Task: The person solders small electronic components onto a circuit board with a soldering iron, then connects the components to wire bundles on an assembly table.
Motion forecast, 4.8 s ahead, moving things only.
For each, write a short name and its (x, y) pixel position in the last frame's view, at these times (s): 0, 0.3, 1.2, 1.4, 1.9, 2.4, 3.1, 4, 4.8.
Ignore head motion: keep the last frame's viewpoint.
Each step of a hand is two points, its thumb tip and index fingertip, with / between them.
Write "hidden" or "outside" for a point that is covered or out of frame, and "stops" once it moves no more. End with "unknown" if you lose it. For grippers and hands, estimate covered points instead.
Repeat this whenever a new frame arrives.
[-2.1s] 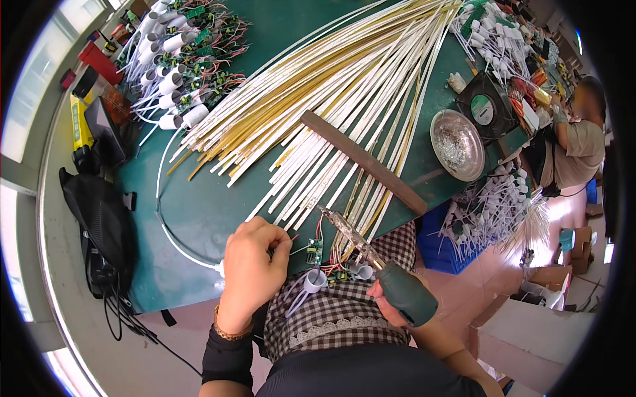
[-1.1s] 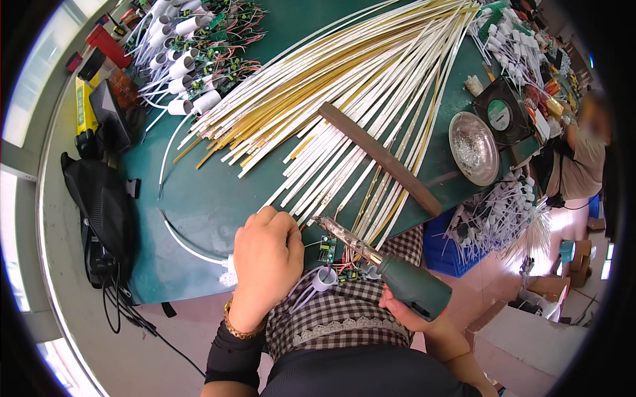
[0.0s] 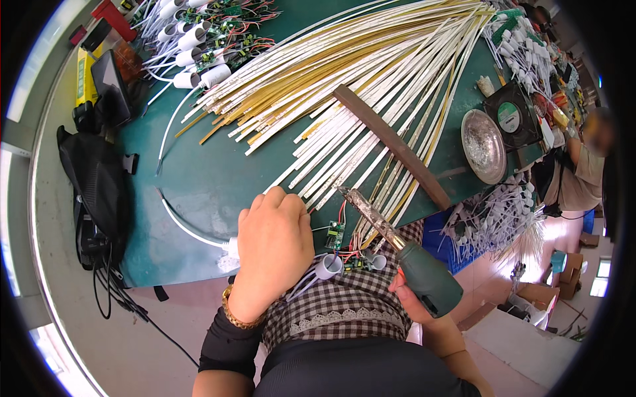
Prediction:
green soldering gun: (412, 258) (417, 260) (421, 257) (421, 253) (418, 254) (409, 257) (404, 256) (421, 259) (466, 234)
right hand: (390, 290)/(394, 279) (395, 290)/(398, 274) (400, 283)/(404, 265) (401, 279)/(403, 265) (399, 279)/(402, 268) (396, 290)/(398, 269) (400, 286)/(398, 262) (401, 289)/(404, 280) (445, 266)/(447, 244)

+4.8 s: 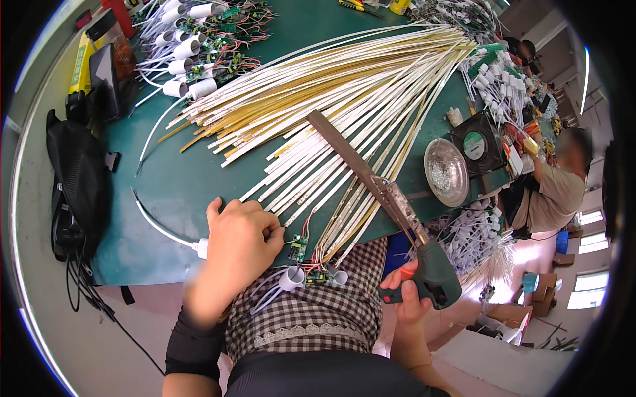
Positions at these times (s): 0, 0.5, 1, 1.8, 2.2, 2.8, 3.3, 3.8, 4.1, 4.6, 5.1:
green soldering gun: (427, 253) (427, 255) (422, 258) (392, 267) (359, 271) (377, 273) (387, 271) (418, 255) (404, 270) (413, 290) (413, 273)
white end cap with cable and driver board: (203, 249) (200, 249) (205, 250) (210, 257) (210, 257) (211, 256) (212, 255) (212, 258) (213, 256) (209, 252) (220, 269)
left hand: (276, 229)/(270, 236) (274, 237)/(272, 230) (277, 238)/(278, 235) (276, 228)/(274, 226) (275, 228)/(273, 226) (275, 227)/(275, 224) (278, 226)/(276, 226) (274, 234)/(277, 227) (275, 227)/(278, 222) (275, 224)/(275, 219) (281, 249)/(289, 227)
right hand: (407, 282)/(408, 263) (401, 285)/(405, 266) (398, 284)/(400, 266) (376, 295)/(376, 276) (355, 300)/(354, 284) (364, 301)/(364, 285) (369, 299)/(370, 294) (394, 286)/(398, 262) (381, 296)/(385, 271) (387, 310)/(394, 292) (389, 294)/(395, 276)

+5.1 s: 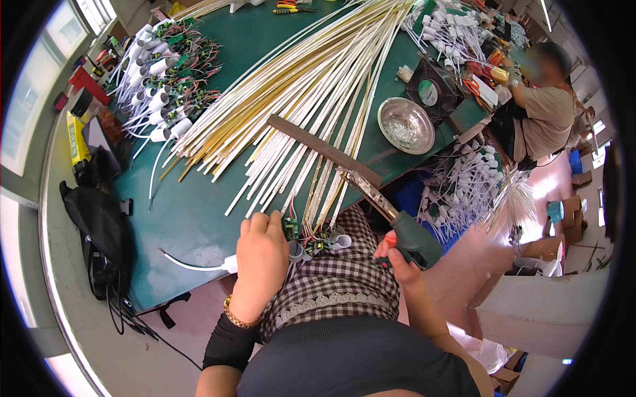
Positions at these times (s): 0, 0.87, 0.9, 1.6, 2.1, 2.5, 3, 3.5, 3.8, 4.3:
green soldering gun: (403, 225) (422, 225) (423, 224) (412, 220) (377, 201) (344, 199) (352, 202) (343, 193) (342, 192) (344, 216)
white end cap with cable and driver board: (232, 264) (158, 102) (158, 100) (153, 59) hidden hidden hidden hidden hidden hidden
white end cap with cable and driver board: hidden hidden hidden (151, 110) (236, 235) (265, 245) (271, 254) (268, 253) (268, 250) (271, 276)
left hand: (278, 235)/(277, 215) (180, 115)/(180, 108) (178, 113)/(178, 107) (118, 116)/(116, 116) (289, 238)/(284, 235) (299, 241)/(295, 239) (289, 223)/(293, 226) (295, 235)/(294, 232) (296, 243)/(294, 240) (312, 264)/(307, 263)
right hand: (388, 251)/(388, 234) (404, 251)/(404, 235) (405, 252)/(405, 235) (393, 245)/(393, 227) (346, 238)/(353, 209) (305, 245)/(315, 206) (314, 247)/(322, 213) (315, 234)/(319, 208) (316, 234)/(322, 206) (319, 257)/(323, 221)

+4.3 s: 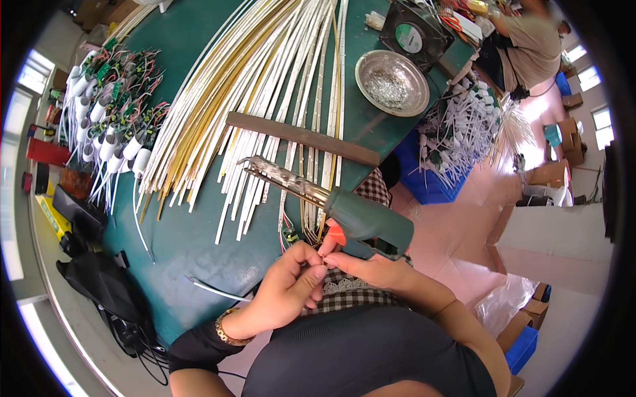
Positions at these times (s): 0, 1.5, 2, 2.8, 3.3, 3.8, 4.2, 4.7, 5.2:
green soldering gun: (346, 210) (385, 196) (380, 203) (389, 208) (375, 245) (372, 247) (372, 246) (390, 249) (386, 240)
white end cap with cable and driver board: (283, 298) (248, 300) (274, 284) (274, 277) stops
left hand: (323, 271)/(318, 271) (236, 222)/(239, 223) (268, 228)/(272, 229) (260, 216)/(260, 217) stops
right hand: (329, 263)/(323, 224) (363, 240)/(364, 210) (354, 245)/(352, 221) (363, 250)/(361, 219) (365, 269)/(362, 263) (364, 283)/(361, 259) (368, 282)/(364, 261) (380, 271)/(378, 266) (374, 279)/(367, 256)

